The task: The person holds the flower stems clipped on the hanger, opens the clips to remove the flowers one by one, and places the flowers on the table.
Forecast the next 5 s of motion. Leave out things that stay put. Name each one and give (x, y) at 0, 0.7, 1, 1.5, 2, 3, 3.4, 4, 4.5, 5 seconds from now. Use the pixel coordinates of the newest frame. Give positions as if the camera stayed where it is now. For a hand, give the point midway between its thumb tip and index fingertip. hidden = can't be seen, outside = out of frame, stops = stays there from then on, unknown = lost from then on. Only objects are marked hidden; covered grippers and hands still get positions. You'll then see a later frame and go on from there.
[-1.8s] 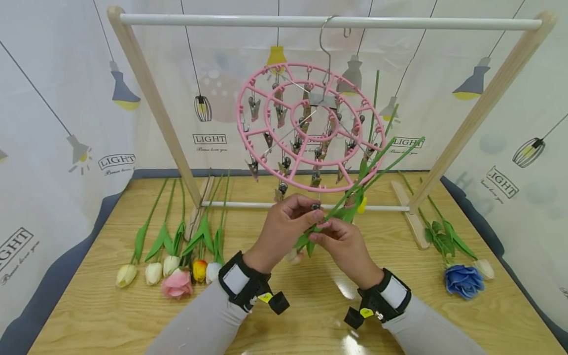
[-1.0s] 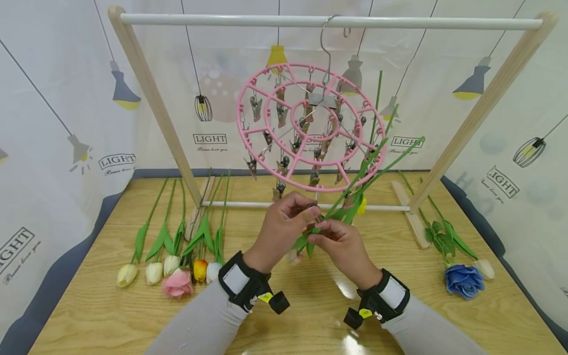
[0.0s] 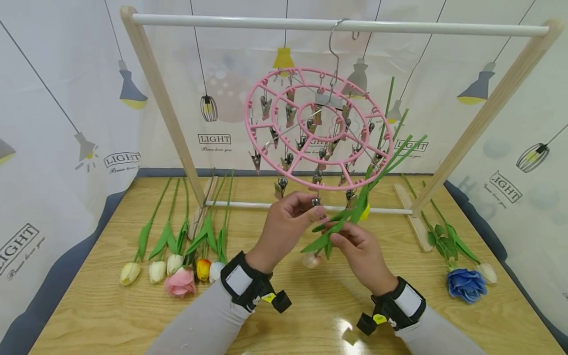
pale pink tulip: (346, 217) (405, 200) (454, 185) (499, 174) (449, 209) (424, 228) (423, 231) stops
right hand: (328, 228) (383, 210) (433, 193) (482, 182) (444, 208) (418, 228) (417, 231) (403, 206) (358, 210) (337, 215)

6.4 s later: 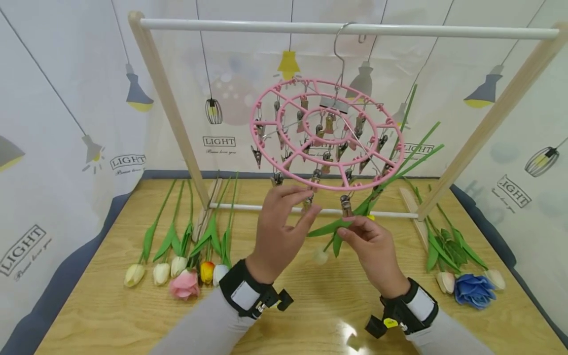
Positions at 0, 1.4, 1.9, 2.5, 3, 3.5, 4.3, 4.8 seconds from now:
cream tulip: (353, 216) (344, 217) (340, 218) (339, 219) (347, 219) (350, 222) (417, 197) (431, 188)
left hand: (317, 201) (330, 208) (327, 210) (328, 212) (324, 207) stops
right hand: (340, 225) (326, 235) (324, 235) (325, 236) (329, 237) (336, 240) (402, 213) (421, 204)

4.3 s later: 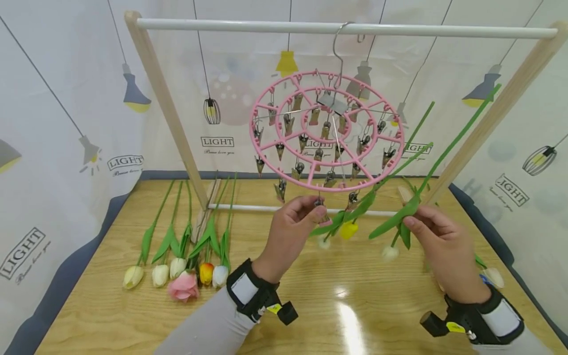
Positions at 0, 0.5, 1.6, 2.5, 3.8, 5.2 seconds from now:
cream tulip: (417, 197) (430, 188) (412, 225) stops
left hand: (323, 204) (324, 206) (326, 206) (325, 207) (323, 205) (350, 204)
right hand: (401, 213) (420, 204) (408, 223) (408, 213) (343, 223) (336, 226)

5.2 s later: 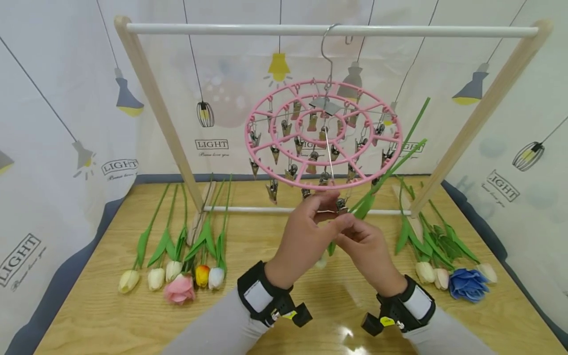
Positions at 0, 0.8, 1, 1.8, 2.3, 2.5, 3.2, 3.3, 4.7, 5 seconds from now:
white tulip: (350, 215) (342, 218) (340, 218) (338, 218) (341, 225) (345, 226) (384, 200) (384, 195) (373, 225) (372, 226)
left hand: (343, 203) (339, 206) (338, 206) (335, 207) (334, 205) stops
right hand: (331, 226) (326, 231) (326, 232) (325, 237) (331, 240) (337, 241) (383, 215) (390, 211) (385, 228) (384, 230)

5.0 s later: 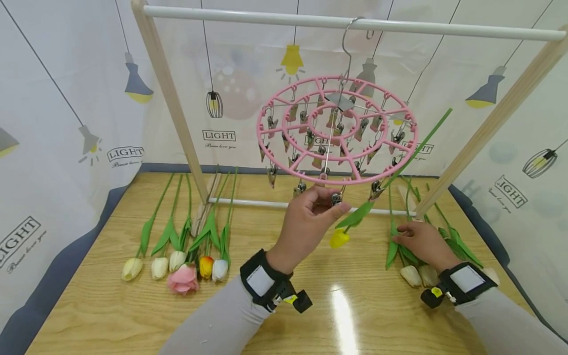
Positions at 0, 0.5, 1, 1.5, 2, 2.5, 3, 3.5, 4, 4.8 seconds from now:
white tulip: (393, 227) (406, 230) stops
yellow tulip: (372, 201) (372, 201) (372, 201) (371, 200) (367, 206) (364, 209) (358, 207) (349, 206) (346, 208) (347, 212)
left hand: (343, 201) (343, 200) (342, 199) (340, 199) (340, 195) (326, 189) (347, 199) (346, 197) (342, 199) (338, 199)
right hand: (389, 230) (391, 225) (366, 206) (355, 207) (355, 215) (347, 221) (340, 221) (331, 223) stops

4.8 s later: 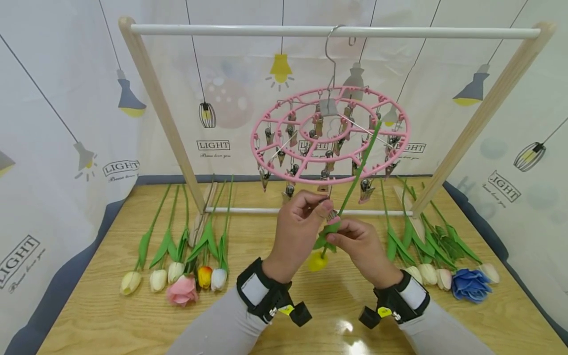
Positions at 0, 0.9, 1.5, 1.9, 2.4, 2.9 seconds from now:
yellow tulip: (340, 214) (369, 217) (418, 184) (400, 194) (380, 218) hidden
right hand: (326, 231) (356, 231) (399, 207) (391, 212) (378, 221) unknown

